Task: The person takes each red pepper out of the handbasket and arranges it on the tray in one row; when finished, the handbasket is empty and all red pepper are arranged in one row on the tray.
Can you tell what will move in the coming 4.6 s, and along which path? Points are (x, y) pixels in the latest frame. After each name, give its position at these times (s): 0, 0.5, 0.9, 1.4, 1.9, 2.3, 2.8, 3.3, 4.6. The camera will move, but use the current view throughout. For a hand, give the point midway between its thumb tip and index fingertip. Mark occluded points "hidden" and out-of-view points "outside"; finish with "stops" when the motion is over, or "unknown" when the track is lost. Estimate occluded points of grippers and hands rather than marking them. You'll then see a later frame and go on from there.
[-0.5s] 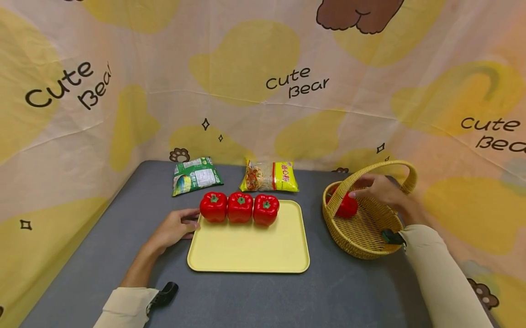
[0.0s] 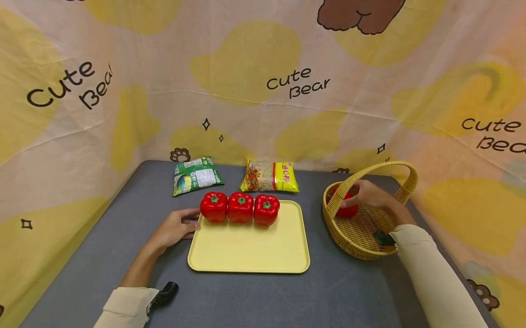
red bell pepper: (345, 202) (344, 201) (353, 202) (368, 204) (374, 216) (353, 219) (313, 217) (297, 217) (292, 215)
right hand: (336, 200) (334, 201) (345, 196) (367, 198) (378, 211) (358, 218) (317, 216) (300, 216) (292, 213)

